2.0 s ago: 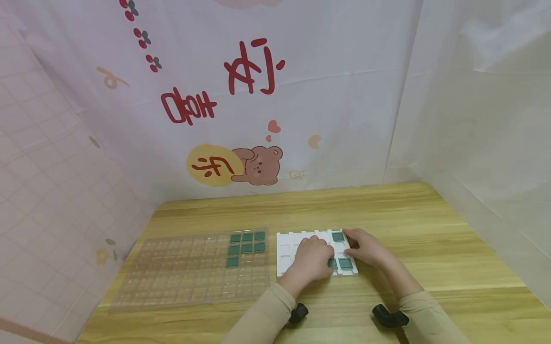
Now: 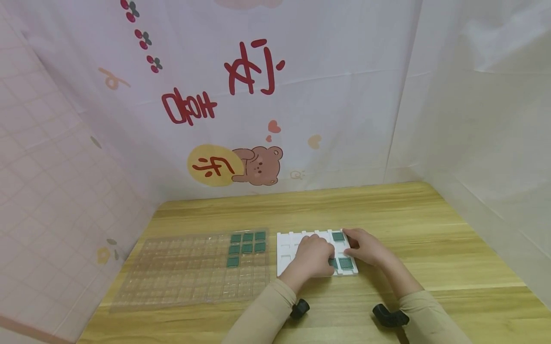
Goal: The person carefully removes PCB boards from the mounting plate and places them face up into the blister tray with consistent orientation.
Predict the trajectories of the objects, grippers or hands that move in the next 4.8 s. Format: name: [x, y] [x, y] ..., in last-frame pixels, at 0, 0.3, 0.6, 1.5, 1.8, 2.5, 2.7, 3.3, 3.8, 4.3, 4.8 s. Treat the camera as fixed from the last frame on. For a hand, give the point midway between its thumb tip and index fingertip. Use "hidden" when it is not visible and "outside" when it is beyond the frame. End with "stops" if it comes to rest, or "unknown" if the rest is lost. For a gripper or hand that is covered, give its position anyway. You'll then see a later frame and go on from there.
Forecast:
small green square PCB: [333, 263] [333, 261] [329, 258] [301, 251] [289, 250] [258, 254] [249, 255] [243, 257] stops
left hand: [330, 268] [333, 265] [332, 261] [302, 253] [290, 253] [260, 257] [252, 257] [245, 261] stops

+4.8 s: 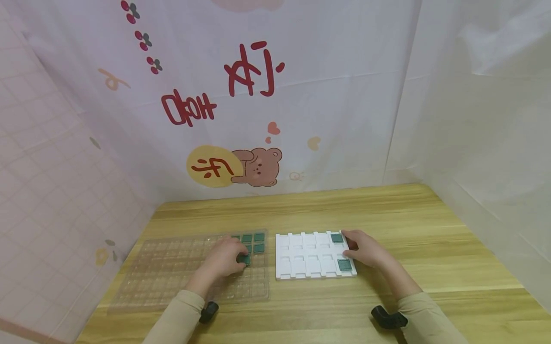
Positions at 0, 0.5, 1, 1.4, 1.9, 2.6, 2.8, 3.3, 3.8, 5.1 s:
left hand: [246, 263] [248, 255] [259, 251] [280, 245] [310, 241] [336, 235] [340, 233] [340, 234] [338, 239] [339, 240]

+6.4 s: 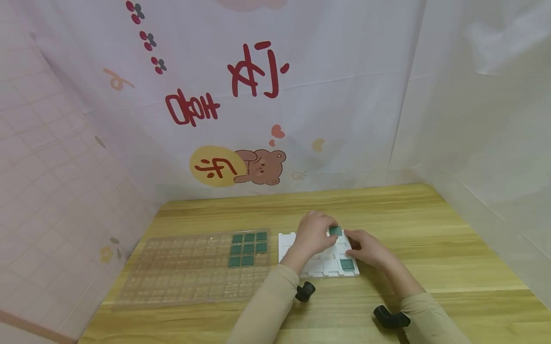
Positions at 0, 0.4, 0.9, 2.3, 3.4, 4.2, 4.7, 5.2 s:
small green square PCB: [336, 231] [329, 230] [307, 235] [261, 256] [261, 257] [262, 257] hidden hidden
left hand: [339, 233] [332, 232] [309, 237] [265, 258] [264, 259] [266, 257] [271, 251] [285, 246]

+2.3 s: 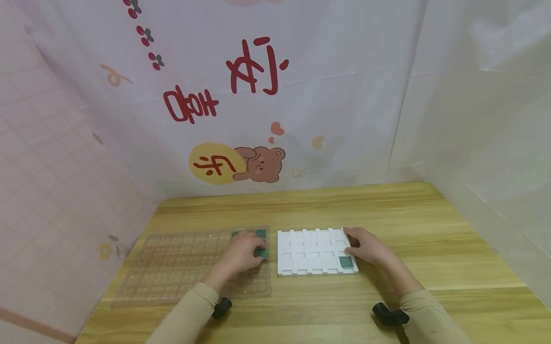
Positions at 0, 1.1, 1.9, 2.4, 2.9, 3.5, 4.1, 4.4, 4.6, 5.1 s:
left hand: [264, 255] [263, 257] [265, 254] [270, 248] [284, 244] [312, 243] [344, 255] [349, 259] [349, 262] [350, 266]

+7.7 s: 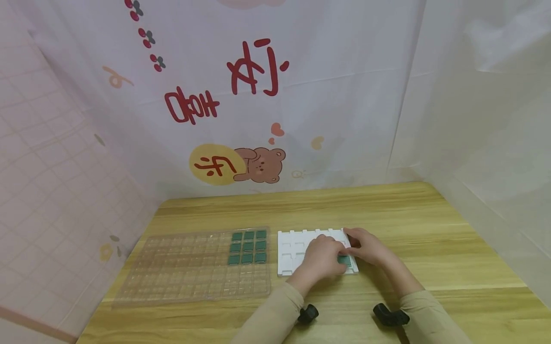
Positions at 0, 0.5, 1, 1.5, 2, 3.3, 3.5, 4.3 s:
small green square PCB: [343, 260] [334, 257] [304, 254] [265, 252] [240, 257] [232, 271] stops
left hand: [347, 263] [335, 261] [305, 257] [267, 256] [242, 262] [233, 274] [233, 274] unknown

